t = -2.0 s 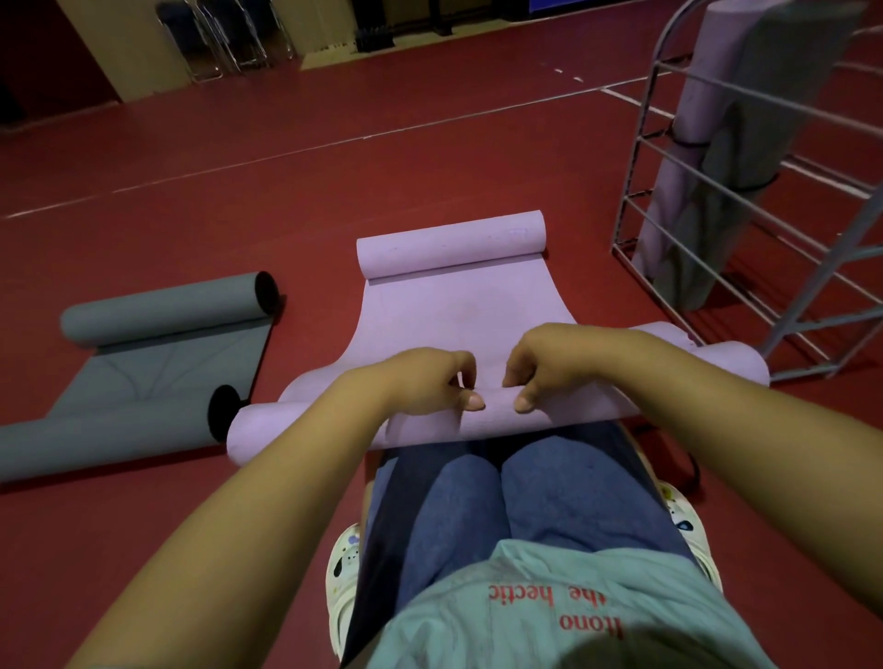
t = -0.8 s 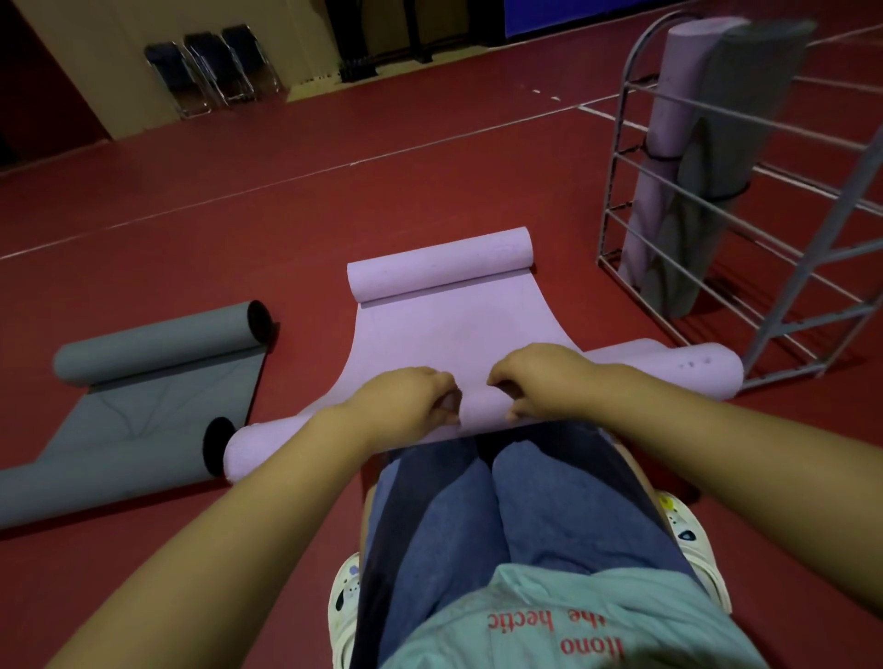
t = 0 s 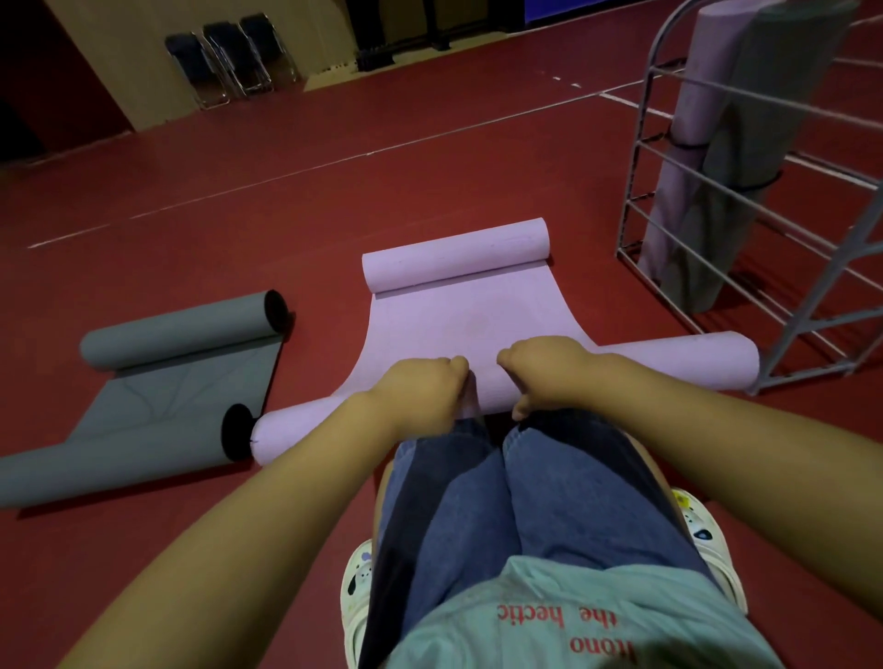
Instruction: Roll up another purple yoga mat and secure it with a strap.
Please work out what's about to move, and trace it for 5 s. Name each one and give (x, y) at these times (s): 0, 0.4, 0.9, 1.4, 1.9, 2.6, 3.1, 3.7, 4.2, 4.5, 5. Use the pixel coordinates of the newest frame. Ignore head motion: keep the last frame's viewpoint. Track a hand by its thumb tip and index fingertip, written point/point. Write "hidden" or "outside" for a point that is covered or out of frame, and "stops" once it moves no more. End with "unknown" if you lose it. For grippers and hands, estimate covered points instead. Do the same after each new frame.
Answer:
purple yoga mat: (483, 367) (481, 363) (509, 427) (504, 432) (492, 422) (488, 405) (486, 396) (480, 380) (474, 369) stops
left hand: (466, 399)/(451, 374) (466, 420)/(450, 371) (507, 529)/(486, 470) (502, 514)/(492, 471) (477, 470)/(472, 417) (472, 434)/(463, 395) (466, 436)/(467, 391) (455, 421)/(452, 371) (456, 407)/(444, 369) (454, 400)/(448, 362) (432, 424)/(431, 352)
right hand: (509, 413)/(506, 368) (506, 407)/(509, 367) (564, 499)/(543, 457) (536, 493)/(516, 428) (534, 467)/(511, 419) (529, 437)/(511, 398) (524, 403)/(507, 371) (514, 410)/(501, 373) (503, 374)/(495, 348) (525, 403)/(511, 347) (513, 390)/(504, 343)

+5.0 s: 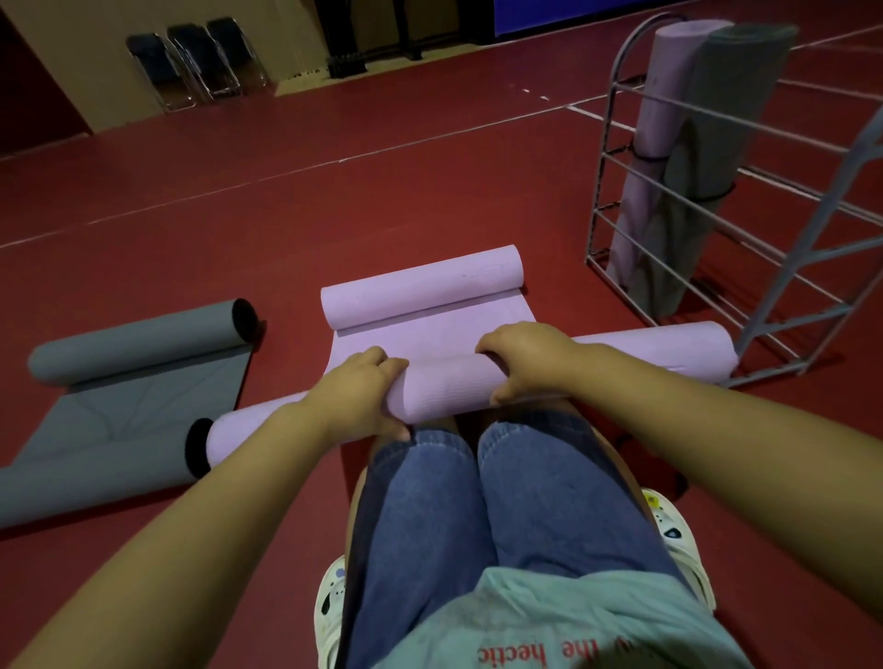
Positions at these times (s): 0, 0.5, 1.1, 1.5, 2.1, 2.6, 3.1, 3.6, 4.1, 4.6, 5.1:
purple yoga mat: (447, 372) (461, 361) (481, 461) (472, 449) (475, 434) (470, 419) (463, 408) (463, 397) (456, 389) (453, 374) (449, 372)
left hand: (406, 435)/(405, 362) (413, 403)/(405, 353) (439, 520)/(434, 468) (435, 480)/(438, 447) (443, 472)/(445, 436) (438, 439)/(437, 408) (432, 435)/(429, 391) (426, 410)/(423, 384) (425, 423)/(420, 377) (420, 393)/(416, 359) (411, 411)/(406, 357)
right hand: (487, 399)/(478, 351) (526, 389)/(500, 330) (569, 501)/(531, 450) (527, 473)/(480, 399) (513, 442)/(489, 409) (507, 446)/(483, 392) (504, 420)/(484, 385) (501, 419)/(487, 369) (498, 395)/(484, 364) (491, 387)/(484, 343) (489, 384)/(482, 339)

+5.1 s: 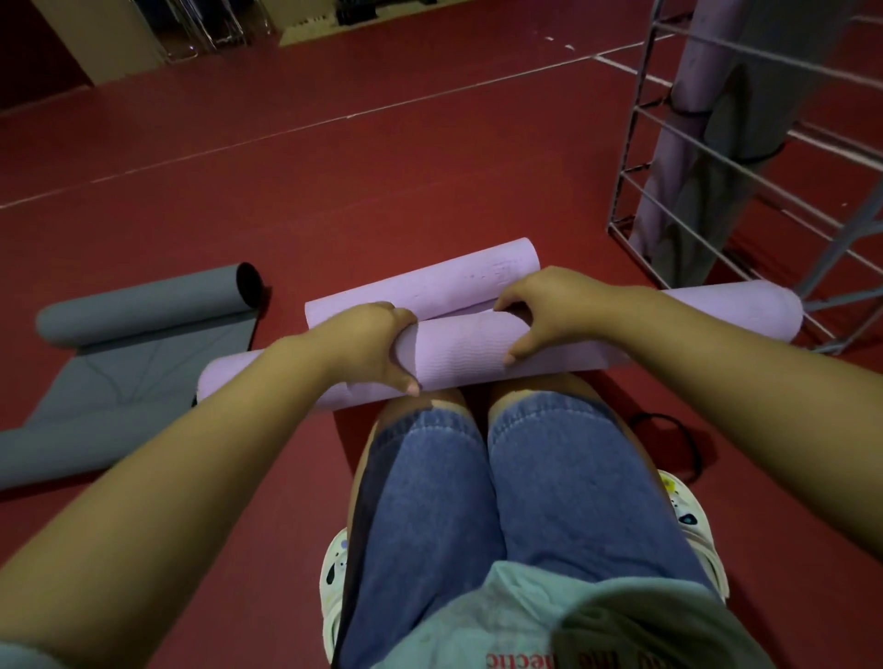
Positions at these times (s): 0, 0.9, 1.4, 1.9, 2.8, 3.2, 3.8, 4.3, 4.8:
purple yoga mat: (461, 348) (487, 447) (496, 431) (471, 410) (467, 382) (467, 369) (462, 354) (458, 344) (458, 339)
left hand: (418, 389)/(414, 330) (435, 526)/(424, 442) (442, 450)/(441, 400) (437, 398)/(432, 392) (431, 390)/(434, 355) (429, 357)/(430, 336) (427, 372)/(422, 329) (422, 343)/(424, 319) (421, 384)/(413, 317)
right hand: (504, 362)/(497, 313) (564, 492)/(535, 417) (561, 452)/(538, 405) (521, 442)/(492, 389) (511, 374)/(488, 353) (506, 369)/(505, 334) (496, 323)/(479, 309) (498, 353)/(474, 299) (498, 363)/(478, 303)

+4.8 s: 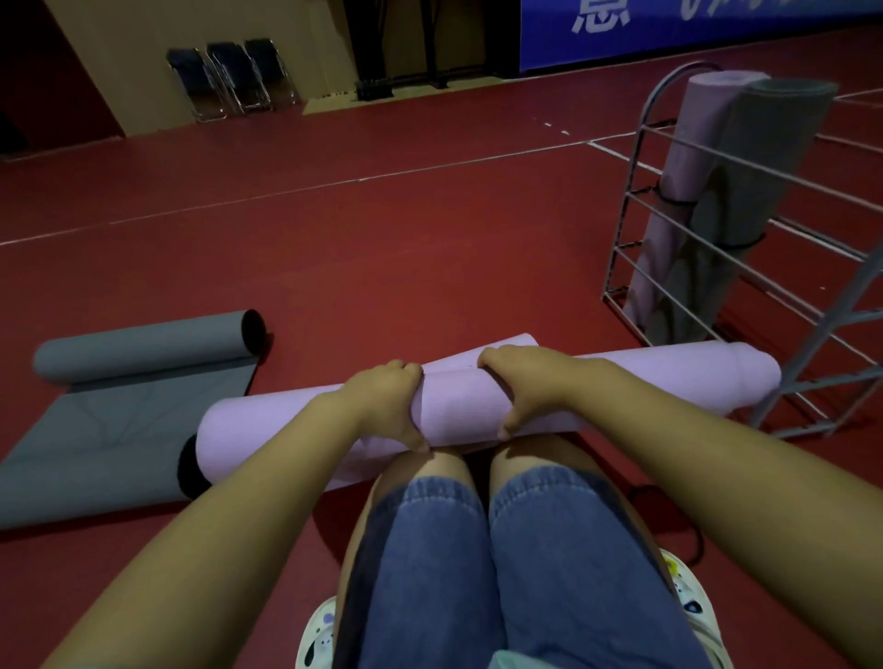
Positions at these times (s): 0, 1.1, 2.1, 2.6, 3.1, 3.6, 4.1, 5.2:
purple yoga mat: (462, 406) (482, 495) (478, 467) (466, 443) (468, 433) (460, 419) (464, 387) (494, 465)
left hand: (424, 450)/(418, 380) (435, 541)/(432, 483) (443, 493)/(440, 444) (441, 449)/(443, 399) (437, 462)/(444, 388) (439, 461)/(434, 376) (432, 425)/(434, 338) (462, 480)/(461, 424)
right hand: (502, 433)/(483, 371) (549, 530)/(511, 453) (489, 448)/(463, 413) (495, 468)/(491, 422) (488, 445)/(480, 396) (489, 463)/(477, 391) (500, 415)/(486, 339) (540, 498)/(508, 428)

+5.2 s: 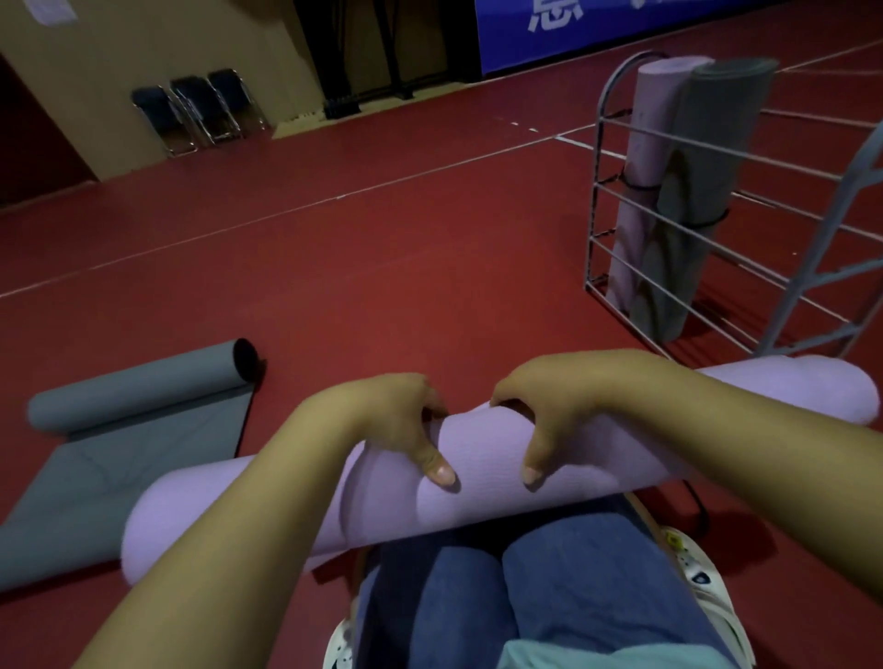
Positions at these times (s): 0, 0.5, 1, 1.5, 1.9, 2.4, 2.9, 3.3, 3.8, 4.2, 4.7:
purple yoga mat: (486, 462) (473, 457) (467, 444) (460, 429) (460, 418) (455, 412) (456, 397) (494, 419) (486, 468) (468, 465) (482, 442)
left hand: (456, 480)/(451, 427) (445, 448)/(432, 415) (429, 435)/(435, 406) (423, 411)/(424, 388) (420, 442)/(415, 386) (418, 416)/(414, 375) (414, 435)/(406, 369) (439, 466)/(436, 368) (440, 514)/(433, 446) (437, 489)/(441, 436) (446, 461)/(448, 400)
right hand: (530, 488)/(496, 425) (486, 454)/(462, 404) (483, 421)/(468, 390) (496, 425)/(475, 376) (489, 401)/(471, 372) (502, 451)/(475, 370) (498, 416)/(479, 350) (558, 452)/(525, 365) (545, 484)/(501, 417) (489, 472)/(454, 407) (476, 418)/(455, 396)

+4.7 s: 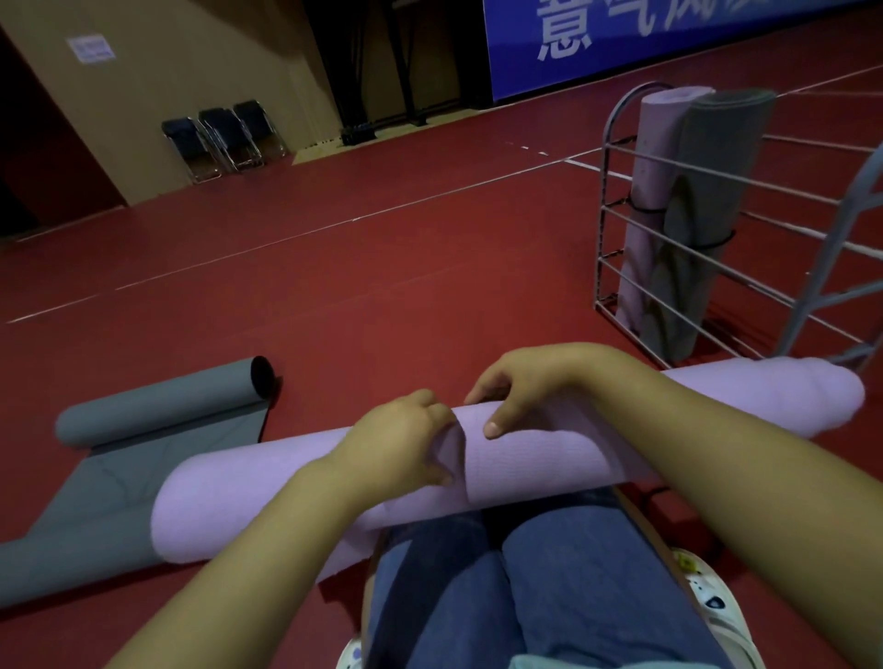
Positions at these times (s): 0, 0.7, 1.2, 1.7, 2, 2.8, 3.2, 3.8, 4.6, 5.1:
purple yoga mat: (490, 458) (471, 438) (454, 430) (452, 424) (459, 365) (477, 500) (477, 489) (471, 469) (471, 442) (461, 429)
left hand: (455, 476)/(457, 416) (445, 425)/(443, 389) (425, 458)/(412, 392) (418, 465)/(409, 397) (416, 394)/(415, 315) (438, 559)/(445, 471) (436, 509)/(444, 434) (445, 463)/(450, 413) (440, 443)/(438, 392) (434, 413)/(436, 383)
right hand: (484, 434)/(464, 413) (488, 439)/(472, 387) (480, 406)/(471, 385) (493, 452)/(472, 380) (503, 378)/(487, 306) (519, 527)/(470, 441) (505, 474)/(471, 430) (489, 474)/(501, 448) (483, 410)/(476, 388) (485, 442)/(459, 382)

